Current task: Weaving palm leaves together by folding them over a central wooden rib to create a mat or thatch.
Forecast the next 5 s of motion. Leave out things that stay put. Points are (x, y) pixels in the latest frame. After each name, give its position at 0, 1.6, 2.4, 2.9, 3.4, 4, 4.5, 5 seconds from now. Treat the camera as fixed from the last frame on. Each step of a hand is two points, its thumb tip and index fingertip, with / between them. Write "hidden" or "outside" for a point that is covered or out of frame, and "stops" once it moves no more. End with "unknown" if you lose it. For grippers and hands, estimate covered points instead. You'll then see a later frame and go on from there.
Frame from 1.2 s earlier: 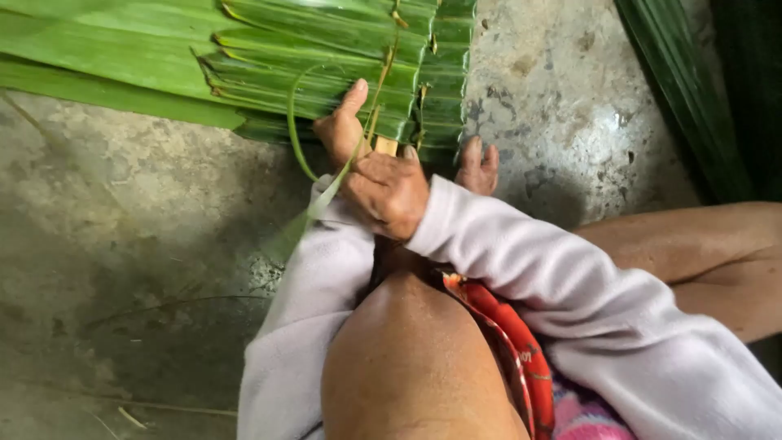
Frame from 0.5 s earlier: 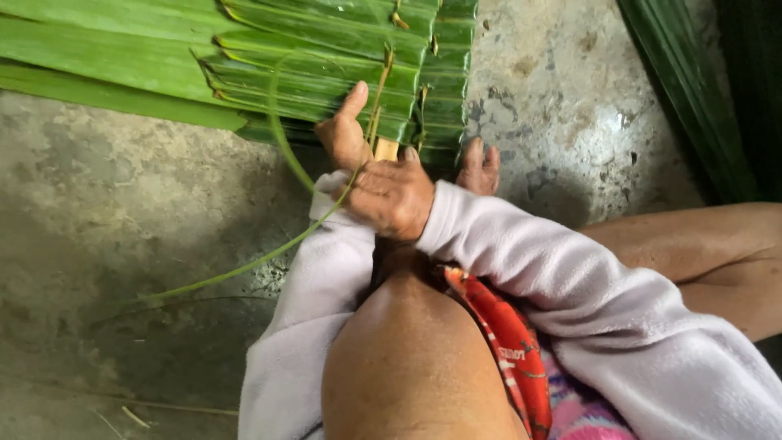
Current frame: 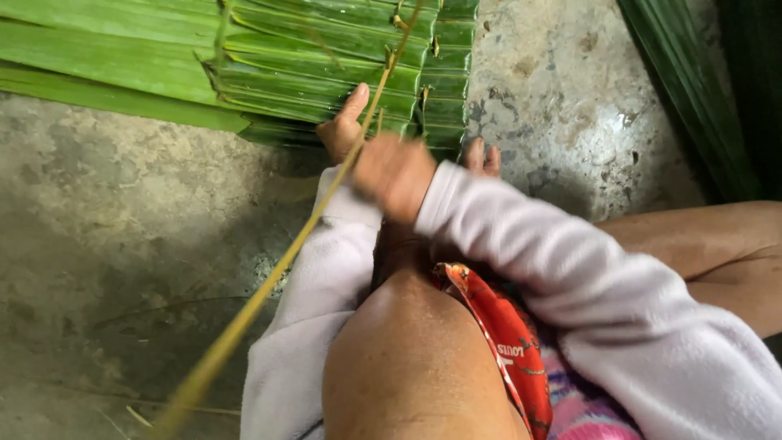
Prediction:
palm leaf thatch panel on wooden rib: (312, 67) (301, 51) (311, 54) (309, 54) (314, 42) (312, 47) (306, 51) (318, 57)
long thin stitching strip: (336, 183) (337, 167) (328, 170) (336, 185) (340, 167) (337, 156) (338, 169) (364, 134)
left hand: (359, 89)/(348, 107) (359, 72)/(349, 91) (355, 85)/(352, 100) (348, 91)/(370, 103) (363, 100)/(367, 103) (361, 86)/(383, 90) (354, 97)/(356, 112) (362, 93)/(378, 105)
right hand: (360, 172)/(354, 171) (372, 168)/(361, 172) (397, 166)/(408, 171) (371, 151)/(369, 141) (347, 196)/(350, 175) (348, 194)/(355, 198) (359, 170)/(368, 168) (363, 206)/(348, 167)

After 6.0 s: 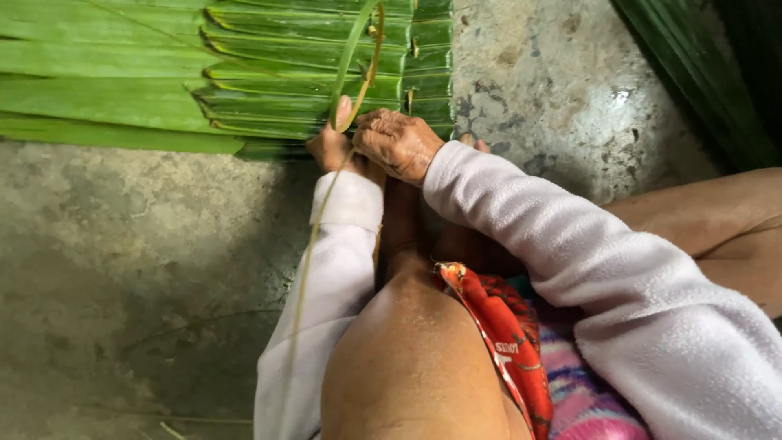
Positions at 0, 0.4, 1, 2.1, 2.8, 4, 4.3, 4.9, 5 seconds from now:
palm leaf thatch panel on wooden rib: (293, 71) (298, 67) (292, 71) (291, 70) (295, 81) (298, 83) (298, 82) (300, 88) (300, 89)
long thin stitching strip: (342, 128) (360, 86) (367, 139) (361, 138) (369, 159) (373, 175) (375, 179) (376, 182) (376, 185)
left hand: (344, 96)/(344, 110) (345, 99)/(336, 97) (348, 87)/(335, 106) (341, 76)/(329, 99) (345, 109)/(341, 114) (341, 112)/(341, 109) (368, 123)/(344, 109) (372, 127)/(343, 108) (373, 127)/(343, 106)
right hand: (352, 151)/(349, 146) (346, 219)/(334, 184) (350, 204)/(356, 195) (342, 201)/(345, 190) (365, 108)/(359, 64) (378, 159)/(363, 106) (379, 160)/(364, 111) (376, 151)/(362, 121) (377, 152)/(363, 122)

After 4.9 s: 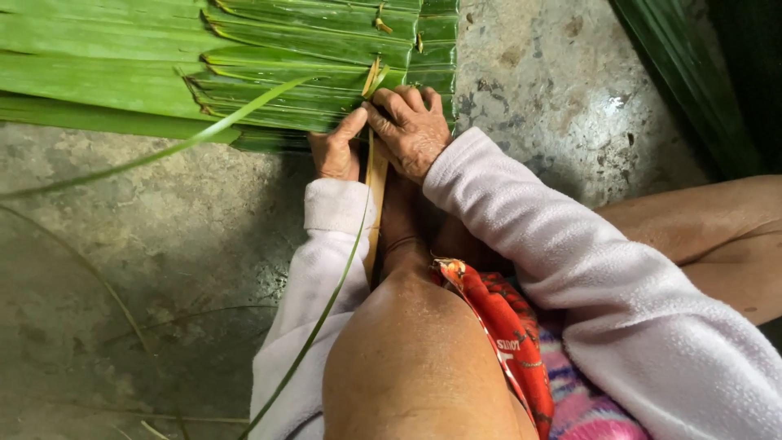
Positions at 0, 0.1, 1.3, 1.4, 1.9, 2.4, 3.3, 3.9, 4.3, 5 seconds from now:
palm leaf thatch panel on wooden rib: (296, 68) (296, 70) (285, 53) (300, 54) (308, 55) (284, 40) (277, 34) (282, 29) outside outside
long thin stitching strip: (370, 171) (370, 174) (359, 172) (369, 154) (328, 189) (320, 168) (315, 149) (313, 146) (278, 208) (255, 160)
left hand: (368, 114)/(338, 93) (369, 114)/(339, 91) (390, 138)/(353, 113) (370, 121)/(358, 120) (364, 80)/(340, 86) (362, 62)/(344, 69) (340, 57)/(340, 66) (342, 57)/(332, 74) (319, 49)/(289, 78) (315, 50)/(307, 43)
right hand: (373, 137)/(360, 106) (373, 139)/(361, 107) (441, 134)/(448, 127) (384, 177)/(384, 150) (343, 200)/(359, 202) (335, 199)/(344, 207) (334, 186)/(358, 209) (339, 194)/(357, 214) (408, 138)/(425, 146) (367, 64)/(378, 6)

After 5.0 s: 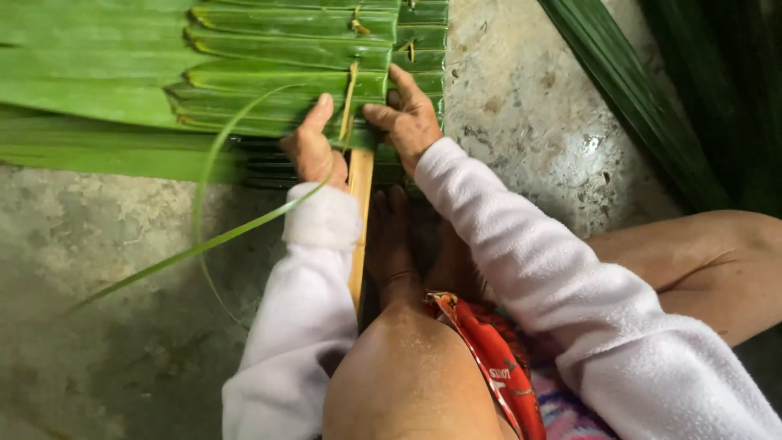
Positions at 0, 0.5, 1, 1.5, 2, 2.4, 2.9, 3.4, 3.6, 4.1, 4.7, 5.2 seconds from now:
palm leaf thatch panel on wooden rib: (281, 71) (309, 75) (296, 75) (268, 167) stops
pair of long green palm leaves: hidden hidden (595, 26) (564, 46) (553, 73) (536, 61) (598, 30) (618, 56) (548, 110) (451, 170) (423, 165) (426, 169)
left hand: (324, 99)/(316, 92) (348, 119)/(340, 118) (327, 137)/(316, 128) (310, 162)/(298, 148) (341, 224)/(333, 210) (413, 190)/(411, 172) (434, 176)/(436, 156) (441, 188)/(439, 171) (440, 202)/(438, 179) (393, 178)/(377, 162) (376, 176)/(362, 165) (373, 175)/(366, 172)
right hand: (372, 113)/(383, 60) (403, 121)/(413, 76) (591, 95)/(627, 47) (602, 124)/(610, 95) (601, 123)/(585, 71) (574, 109)/(557, 96) (683, 37)/(655, 54) (721, 48)/(678, 25) (646, 102)/(607, 82) (498, 174)/(481, 155) (479, 177)/(476, 153) (483, 176)/(482, 167)

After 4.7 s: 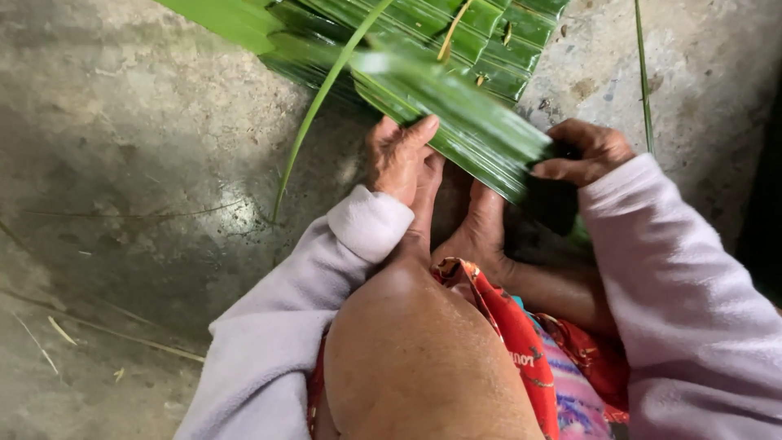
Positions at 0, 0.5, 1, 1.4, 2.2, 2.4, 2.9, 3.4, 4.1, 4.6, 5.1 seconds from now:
pair of long green palm leaves: (483, 134) (482, 140) (477, 146) (475, 143) (439, 145) (429, 121) (437, 116) (447, 106) (450, 103) (453, 106) (442, 113)
left hand: (432, 124)/(418, 106) (429, 121)/(420, 116) (434, 121)/(425, 116) (438, 124)/(425, 113) (352, 92)/(320, 79) (331, 77)/(315, 78) (322, 48)/(302, 42) (327, 46)/(325, 37) (349, 61)/(331, 38) (354, 62)/(335, 36) (341, 74)/(341, 82)
right hand: (530, 172)/(538, 147) (534, 172)/(535, 164) (517, 179)/(526, 167) (515, 176)/(525, 163) (488, 179)/(496, 140) (492, 158)/(499, 128) (485, 137)/(506, 99) (488, 137)/(502, 105) (489, 143)/(508, 100) (495, 142)/(513, 104) (496, 142)/(509, 130)

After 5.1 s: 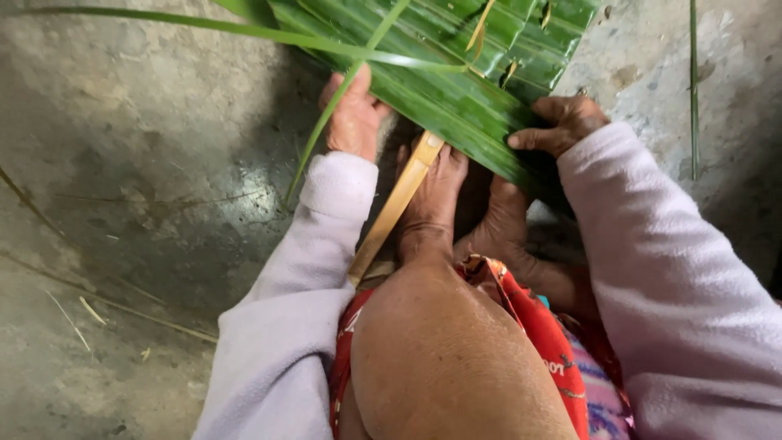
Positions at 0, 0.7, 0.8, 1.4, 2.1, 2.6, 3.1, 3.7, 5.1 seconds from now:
pair of long green palm leaves: (464, 116) (461, 109) (455, 108) (474, 115) (482, 119) (490, 126) (493, 126) (477, 97) (461, 84)
left hand: (364, 75)/(363, 83) (385, 65)/(365, 80) (379, 62)/(377, 66) (394, 80)/(423, 84) (443, 97)/(433, 90) (449, 95)/(422, 74) (453, 91)/(420, 69) (450, 70)/(429, 63) (471, 68)/(434, 81)
right hand: (517, 147)/(531, 135) (512, 137)/(531, 100) (509, 135)/(532, 96) (507, 134)/(518, 91) (509, 143)/(521, 96) (508, 139)/(542, 105) (457, 157)/(522, 121) (451, 94)/(485, 112) (463, 65)/(484, 73)

